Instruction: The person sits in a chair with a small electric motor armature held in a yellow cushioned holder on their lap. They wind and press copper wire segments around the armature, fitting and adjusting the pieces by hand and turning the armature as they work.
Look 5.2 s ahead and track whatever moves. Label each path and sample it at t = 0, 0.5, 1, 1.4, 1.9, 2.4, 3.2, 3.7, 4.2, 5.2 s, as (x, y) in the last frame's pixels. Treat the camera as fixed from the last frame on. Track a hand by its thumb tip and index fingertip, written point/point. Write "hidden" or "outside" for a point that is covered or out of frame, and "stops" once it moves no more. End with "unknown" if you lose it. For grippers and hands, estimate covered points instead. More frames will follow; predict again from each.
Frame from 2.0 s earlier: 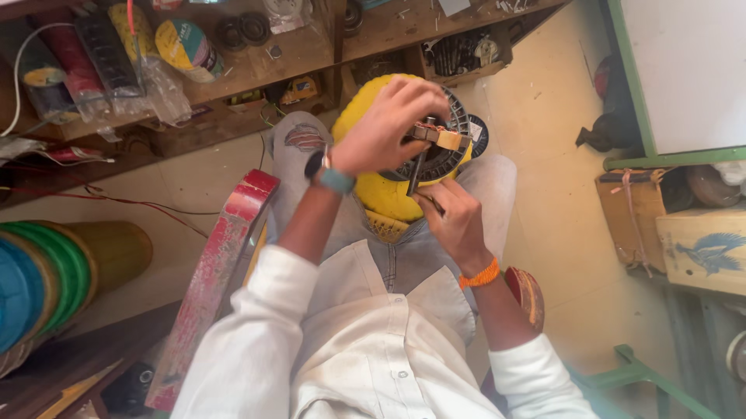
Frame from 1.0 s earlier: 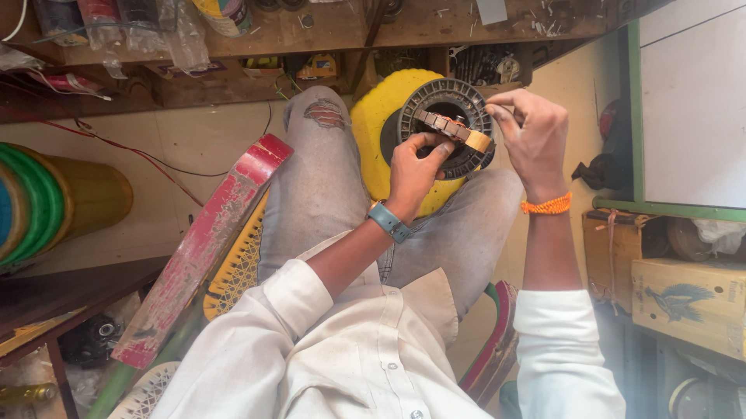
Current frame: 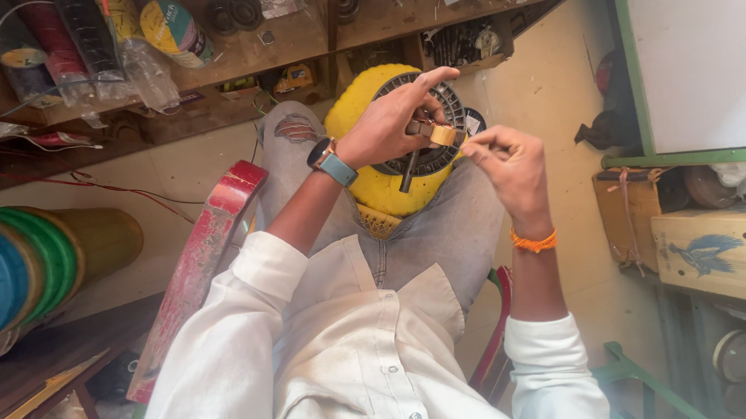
motor armature with tan tape and shaft: (429, 132) (429, 127) (414, 120) (419, 116) (435, 126) (434, 126) (424, 121) (424, 116) (425, 107) (430, 118)
thin copper winding wire: (462, 147) (415, 170) (447, 148) (447, 88) (478, 105) (478, 143) (426, 189) (455, 86) (443, 78) (456, 148)
left hand: (434, 144)/(454, 71) (423, 138)/(443, 94) (426, 153)/(423, 150) (427, 133)/(421, 136) (441, 149)/(443, 98) (434, 141)/(455, 65) (426, 179)/(429, 167) (428, 133)/(422, 135) (428, 129)/(423, 113) (430, 130)/(436, 51)
right hand: (468, 148)/(470, 150) (416, 175)/(415, 170) (451, 146)/(458, 145) (453, 85)/(456, 82) (483, 105)/(485, 105) (485, 144)/(487, 142) (430, 193)/(436, 189) (461, 85)/(464, 82) (448, 76)/(455, 70) (463, 148)/(460, 145)

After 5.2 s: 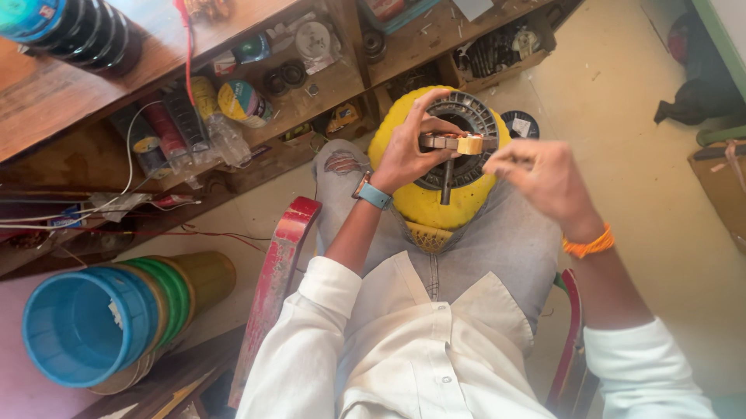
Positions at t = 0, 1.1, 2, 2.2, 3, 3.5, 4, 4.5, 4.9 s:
thin copper winding wire: (486, 166) (471, 124) (515, 113) (514, 134) (463, 189) (458, 183) (462, 126) (478, 103) (491, 108)
left hand: (459, 154)/(448, 84) (459, 159)/(456, 161) (467, 151)/(478, 84) (469, 152)/(468, 88) (453, 184)/(456, 173) (469, 178)/(451, 142) (460, 149)/(418, 121) (459, 142)/(421, 120) (479, 151)/(482, 80)
right hand: (493, 165)/(491, 163) (475, 126)/(482, 125) (520, 111)/(525, 109) (521, 133)/(521, 131) (464, 196)/(472, 192) (463, 183)/(469, 180) (470, 124)/(477, 120) (482, 101)/(489, 96) (495, 106)/(500, 102)

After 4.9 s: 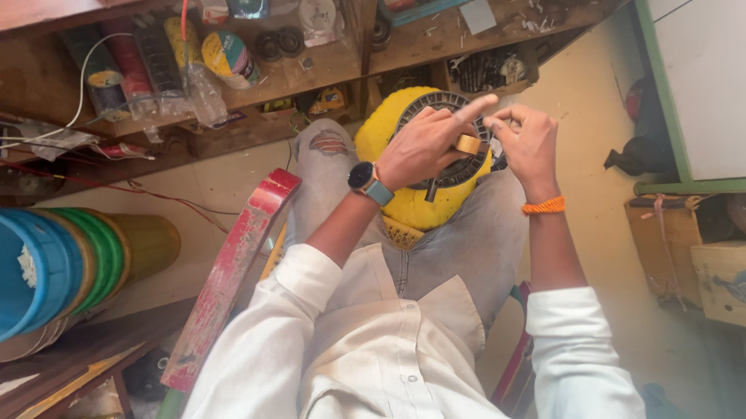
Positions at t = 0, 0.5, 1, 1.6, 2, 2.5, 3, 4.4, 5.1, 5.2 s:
thin copper winding wire: (485, 121) (477, 152) (450, 178) (460, 160) (465, 150) (459, 132) (462, 125) (482, 147) (440, 185) (435, 188)
left hand: (469, 158)/(489, 89) (449, 155)/(480, 77) (442, 148)/(464, 122) (451, 169)/(428, 135) (448, 162)/(416, 129) (448, 158)/(419, 132) (453, 160)/(428, 148) (462, 155)/(479, 95) (449, 164)/(470, 126) (447, 162)/(470, 114)
right hand: (489, 120)/(493, 117) (482, 155)/(483, 151) (450, 183)/(456, 180) (468, 165)/(472, 159) (471, 151)/(473, 146) (470, 131)/(468, 128) (471, 124)/(475, 122) (488, 149)/(492, 149) (441, 186)/(445, 181) (436, 191)/(442, 188)

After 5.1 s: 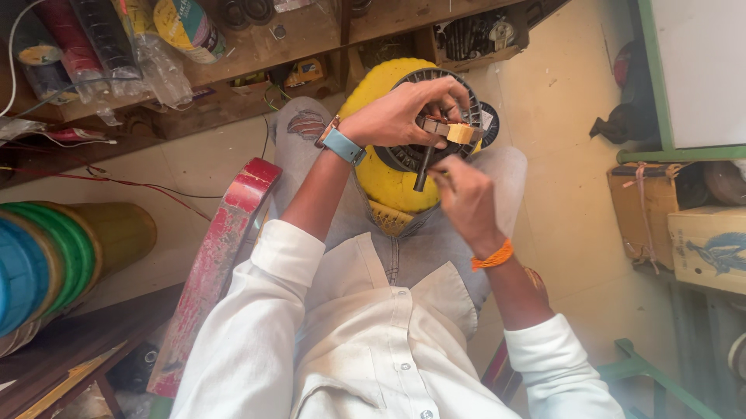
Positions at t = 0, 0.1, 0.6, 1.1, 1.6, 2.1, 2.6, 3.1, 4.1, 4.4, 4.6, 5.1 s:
thin copper winding wire: (430, 171) (425, 175) (446, 193) (469, 106) (477, 110) (478, 147) (433, 175) (457, 161) (483, 109) (496, 138) (470, 151) (437, 182)
left hand: (439, 149)/(462, 108) (438, 147)/(462, 95) (443, 186)/(448, 172) (445, 147)/(438, 143) (453, 152)/(458, 121) (449, 149)/(486, 97) (448, 137)/(472, 109) (452, 175)/(446, 166) (453, 155)/(459, 116) (453, 146)/(482, 88) (449, 148)/(468, 127) (434, 143)/(452, 131)
right hand: (432, 173)/(436, 168) (426, 178)/(432, 175) (451, 192)/(458, 191) (480, 103)/(483, 103) (484, 111)/(487, 112) (483, 148)/(485, 151) (436, 180)/(444, 176) (464, 161)/(465, 155) (484, 105)/(494, 106) (499, 136)/(500, 140) (474, 150)/(475, 152) (438, 183)/(447, 182)

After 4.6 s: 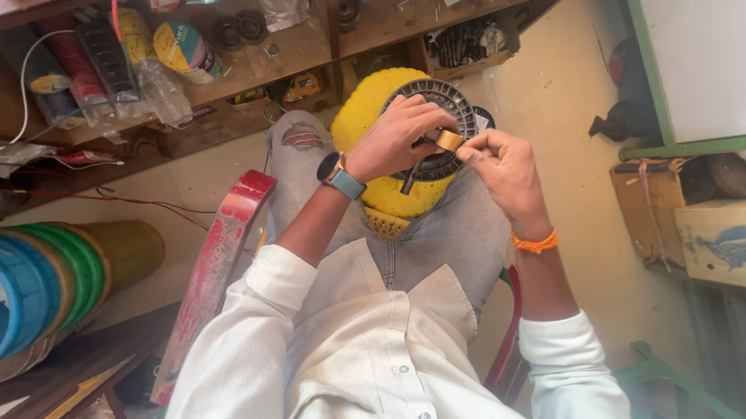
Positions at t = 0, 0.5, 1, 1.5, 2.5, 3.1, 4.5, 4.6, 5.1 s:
motor armature with tan tape and shaft: (437, 136) (434, 134) (426, 125) (433, 124) (436, 133) (430, 131) (430, 125) (438, 135) (440, 135)
thin copper winding wire: (458, 152) (427, 184) (450, 134) (454, 100) (443, 166) (420, 198) (475, 110) (481, 110) (470, 151)
left hand: (437, 150)/(453, 129) (420, 146)/(435, 133) (435, 153)/(435, 149) (438, 140)/(434, 137) (437, 144)/(457, 126) (413, 165)/(427, 160) (440, 145)/(430, 139) (449, 161)/(447, 127) (442, 145)/(467, 71)
right hand: (462, 151)/(463, 153) (428, 186)/(437, 184) (450, 132)/(463, 130) (456, 97)/(467, 96) (447, 165)/(452, 161) (422, 206)/(423, 190) (478, 109)/(483, 107) (482, 106)/(485, 105) (475, 153)/(476, 151)

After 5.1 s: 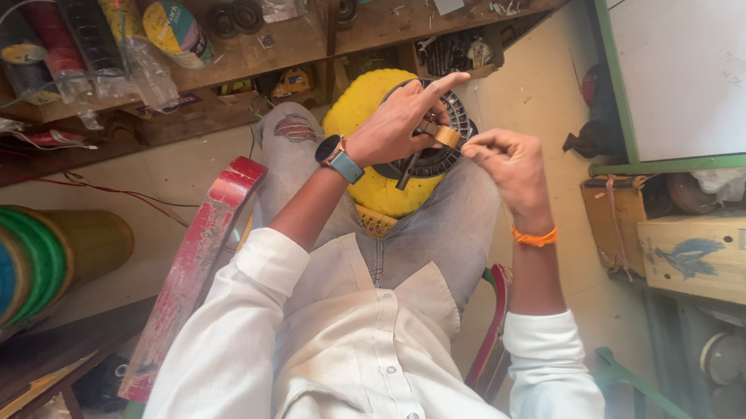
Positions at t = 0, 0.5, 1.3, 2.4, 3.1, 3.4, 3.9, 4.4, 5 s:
thin copper winding wire: (463, 149) (420, 174) (444, 139) (455, 108) (460, 154) (435, 166) (455, 192) (460, 108) (461, 119)
left hand: (435, 143)/(465, 70) (421, 148)/(428, 127) (432, 154)/(432, 144) (438, 141)/(430, 134) (437, 148)/(459, 85) (431, 140)/(451, 119) (435, 174)/(432, 168) (433, 148)/(431, 142) (433, 141)/(425, 138)
right hand: (467, 151)/(468, 150) (423, 177)/(427, 171) (446, 141)/(451, 135) (462, 107)/(465, 105) (463, 158)/(465, 156) (438, 169)/(439, 162) (459, 193)/(462, 184) (465, 107)/(466, 101) (468, 120)/(471, 117)

